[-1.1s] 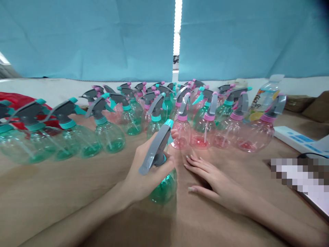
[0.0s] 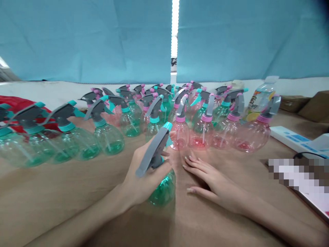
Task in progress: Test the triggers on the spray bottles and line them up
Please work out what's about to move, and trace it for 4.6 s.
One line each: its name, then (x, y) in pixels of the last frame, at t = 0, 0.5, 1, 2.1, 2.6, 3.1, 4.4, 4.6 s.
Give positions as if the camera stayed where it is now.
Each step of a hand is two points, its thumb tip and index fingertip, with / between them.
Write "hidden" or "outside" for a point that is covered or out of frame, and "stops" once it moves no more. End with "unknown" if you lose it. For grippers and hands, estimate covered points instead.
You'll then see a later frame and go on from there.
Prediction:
left hand: (168, 161)/(166, 157) (169, 160)/(168, 156) (169, 161)/(172, 150) (168, 159)/(174, 147) unknown

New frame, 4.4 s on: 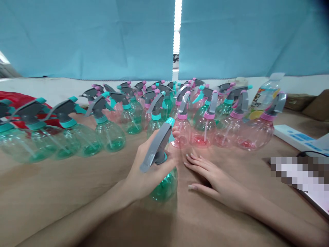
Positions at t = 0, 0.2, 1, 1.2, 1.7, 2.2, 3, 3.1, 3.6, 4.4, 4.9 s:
left hand: (173, 157)/(179, 140) (172, 157)/(177, 142) (173, 157)/(179, 138) (171, 158)/(177, 142) (173, 155)/(169, 149) (169, 157)/(172, 144) (172, 159)/(175, 142) (172, 159)/(175, 142) (171, 159)/(176, 141) (171, 158)/(177, 138) (170, 157)/(166, 151)

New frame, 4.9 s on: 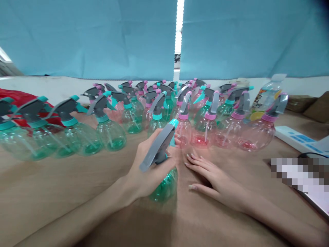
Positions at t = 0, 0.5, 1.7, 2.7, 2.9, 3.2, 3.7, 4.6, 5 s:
green spray bottle with gray head: (161, 169) hidden (133, 149) (136, 129) (133, 129) (133, 126) stops
green spray bottle with gray head: (157, 121) (157, 121) (157, 121) (157, 121) (157, 121) (157, 121) (158, 128) (160, 162) (161, 165)

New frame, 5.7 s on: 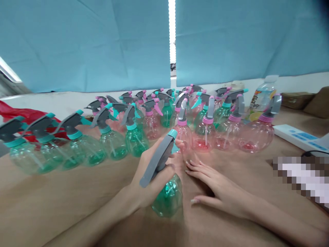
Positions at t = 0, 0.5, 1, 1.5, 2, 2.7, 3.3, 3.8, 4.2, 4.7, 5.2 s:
left hand: (174, 165)/(178, 158) (176, 168)/(184, 145) (173, 164)/(183, 145) (179, 164)/(182, 142) (176, 168)/(181, 139) (173, 172)/(180, 149) (174, 168)/(174, 160) (174, 168)/(180, 143) (175, 169)/(179, 145) (177, 167)/(180, 143) (174, 171)/(181, 148)

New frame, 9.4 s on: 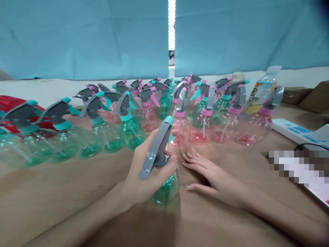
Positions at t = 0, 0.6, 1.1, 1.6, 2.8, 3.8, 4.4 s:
green spray bottle with gray head: (162, 171) (162, 171) (161, 164) (155, 169) (154, 130) (153, 124) (153, 124)
left hand: (175, 157)/(176, 135) (170, 156)/(171, 146) (169, 148)/(172, 126) (179, 156)/(160, 113) (138, 174)/(139, 162) (137, 173)/(139, 162) (136, 170)/(136, 161)
right hand: (190, 190)/(182, 163) (189, 189)/(182, 164) (187, 191)/(181, 164) (157, 196)/(162, 161) (161, 142)/(160, 130) (182, 138)/(177, 130) (172, 127)/(178, 115)

